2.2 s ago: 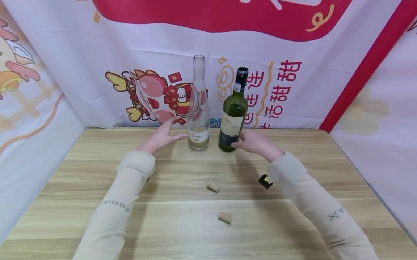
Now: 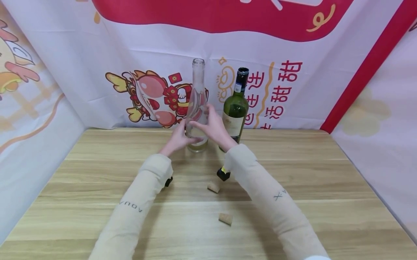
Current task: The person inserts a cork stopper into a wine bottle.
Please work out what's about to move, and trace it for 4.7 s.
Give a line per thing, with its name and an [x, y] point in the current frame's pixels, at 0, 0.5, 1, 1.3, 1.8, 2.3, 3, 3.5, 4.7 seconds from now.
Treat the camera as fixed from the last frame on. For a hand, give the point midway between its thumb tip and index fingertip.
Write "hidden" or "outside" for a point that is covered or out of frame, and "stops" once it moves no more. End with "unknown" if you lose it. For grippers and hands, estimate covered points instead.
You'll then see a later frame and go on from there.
clear glass wine bottle: [197, 113] [193, 119] [188, 133] [184, 146] [180, 167] [181, 174] stops
left hand: [194, 129] [191, 136] [187, 156] [185, 168] [182, 190] [183, 191] [185, 183] stops
right hand: [195, 113] [188, 120] [182, 136] [178, 152] [175, 176] [175, 179] [179, 181] [195, 180] [205, 187]

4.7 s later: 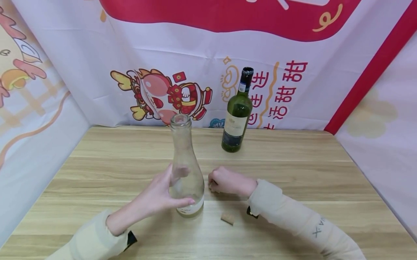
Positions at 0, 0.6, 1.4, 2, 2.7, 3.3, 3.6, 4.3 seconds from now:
cork stopper: [213, 187] [210, 171] [207, 142] [211, 116] [204, 95] [180, 104] [178, 106] [178, 113]
right hand: [208, 186] [206, 172] [202, 143] [205, 117] [197, 98] [170, 105] [170, 110] [178, 120]

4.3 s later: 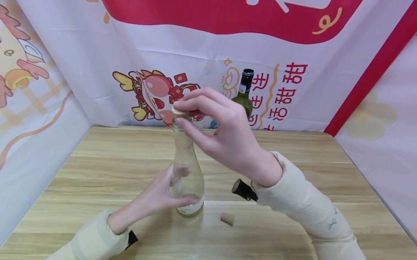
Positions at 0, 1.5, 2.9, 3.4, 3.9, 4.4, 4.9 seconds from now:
clear glass wine bottle: [187, 172] [187, 172] [189, 160] [193, 131] [199, 109] [202, 104] [204, 104]
cork stopper: [180, 113] [197, 47] stops
left hand: [189, 182] [187, 187] [190, 190] [194, 161] [199, 135] [201, 125] [202, 123]
right hand: [179, 119] [190, 148] [184, 170] [189, 135] [195, 119] [200, 108] [204, 108]

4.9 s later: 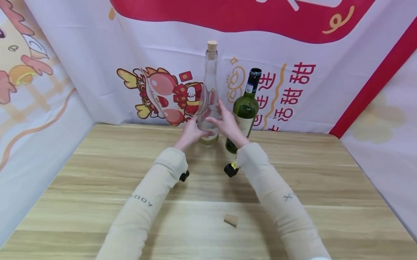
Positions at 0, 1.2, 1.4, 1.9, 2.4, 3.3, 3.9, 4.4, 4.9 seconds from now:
green wine bottle: [244, 116] [244, 116] [244, 116] [244, 116] [243, 117] [246, 118] [246, 119] [227, 138] [208, 167]
left hand: [206, 123] [207, 148] [213, 152] [230, 144] [232, 129] [238, 130] [239, 135] [224, 155] [209, 185]
right hand: [210, 107] [217, 136] [225, 146] [239, 137] [243, 115] [242, 113] [238, 116] [219, 139] [200, 169]

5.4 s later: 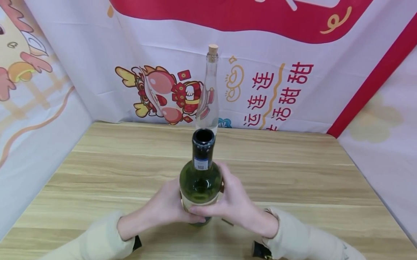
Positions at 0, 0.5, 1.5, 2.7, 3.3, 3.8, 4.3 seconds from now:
cork stopper: [227, 221] hidden hidden [227, 215] [235, 192] [240, 174] [241, 153]
right hand: [194, 185] [194, 189] [220, 206] [224, 214] [229, 191] [233, 175] [233, 155]

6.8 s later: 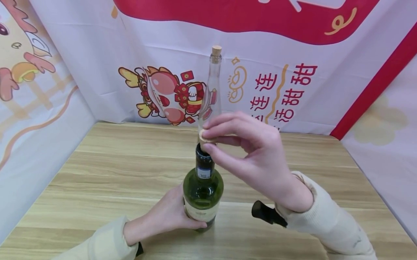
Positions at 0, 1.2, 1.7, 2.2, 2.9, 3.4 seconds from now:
green wine bottle: [203, 191] [203, 192] [203, 193] [203, 192] [205, 190] [231, 167]
left hand: [203, 204] [203, 204] [203, 205] [202, 206] [205, 204] [229, 181]
right hand: [211, 144] [203, 147] [212, 159] [203, 183] [199, 187] [224, 165]

